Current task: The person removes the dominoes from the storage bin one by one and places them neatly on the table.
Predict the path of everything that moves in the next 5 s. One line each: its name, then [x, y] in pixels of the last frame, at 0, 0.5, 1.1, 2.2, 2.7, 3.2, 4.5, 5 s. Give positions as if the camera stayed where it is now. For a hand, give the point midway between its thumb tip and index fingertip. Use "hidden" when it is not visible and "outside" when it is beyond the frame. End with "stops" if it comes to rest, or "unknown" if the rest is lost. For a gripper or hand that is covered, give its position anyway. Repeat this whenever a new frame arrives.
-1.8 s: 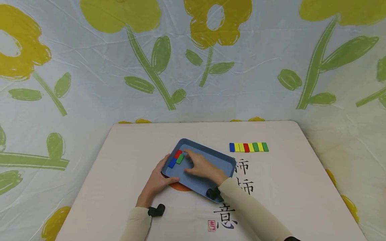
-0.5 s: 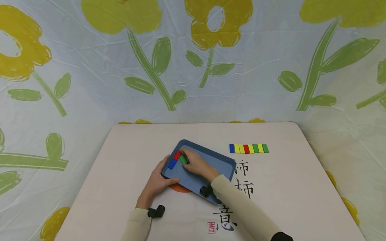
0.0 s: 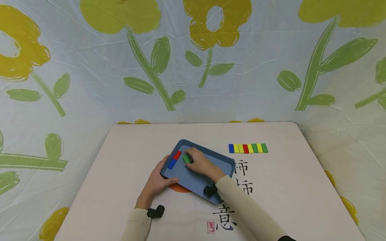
green domino: [186, 159] [198, 156] [225, 144] [270, 148] stops
right hand: [184, 159] [197, 156] [224, 145] [271, 148] [271, 147] [273, 147] [223, 144] [196, 152]

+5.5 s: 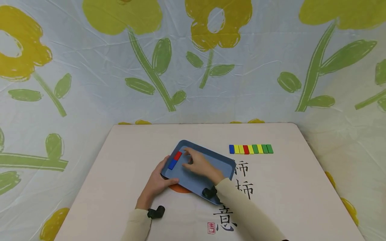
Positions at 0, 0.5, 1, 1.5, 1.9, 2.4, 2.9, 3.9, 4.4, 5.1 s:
red domino: [178, 156] [178, 156] [180, 156] [180, 155] [181, 156] [182, 157] [189, 155] [228, 151] [250, 149] [273, 149]
right hand: [182, 157] [179, 158] [178, 156] [179, 156] [179, 157] [181, 158] [188, 157] [228, 153] [251, 150] [273, 150]

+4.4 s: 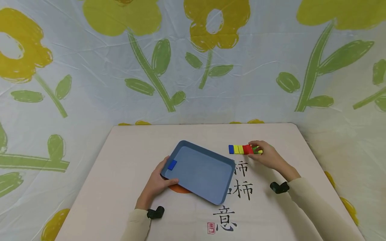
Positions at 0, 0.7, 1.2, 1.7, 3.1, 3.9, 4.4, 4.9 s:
red domino: [249, 149] [272, 149] stops
right hand: [250, 150] [273, 150] [275, 148] [276, 150] [224, 144] [186, 162] [178, 168] [177, 166]

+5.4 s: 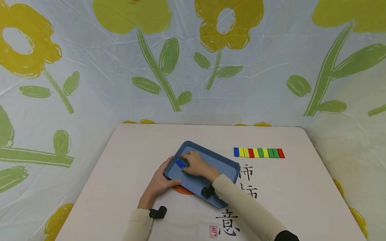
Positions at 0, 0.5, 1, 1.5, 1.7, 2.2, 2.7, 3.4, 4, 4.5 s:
blue domino: [180, 163] [181, 163] [183, 161] [192, 155] [199, 152] [218, 148] [238, 147] [269, 149] [282, 151] [287, 152]
right hand: [180, 164] [180, 165] [182, 163] [192, 157] [199, 154] [218, 149] [239, 148] [270, 150] [283, 152] [287, 153]

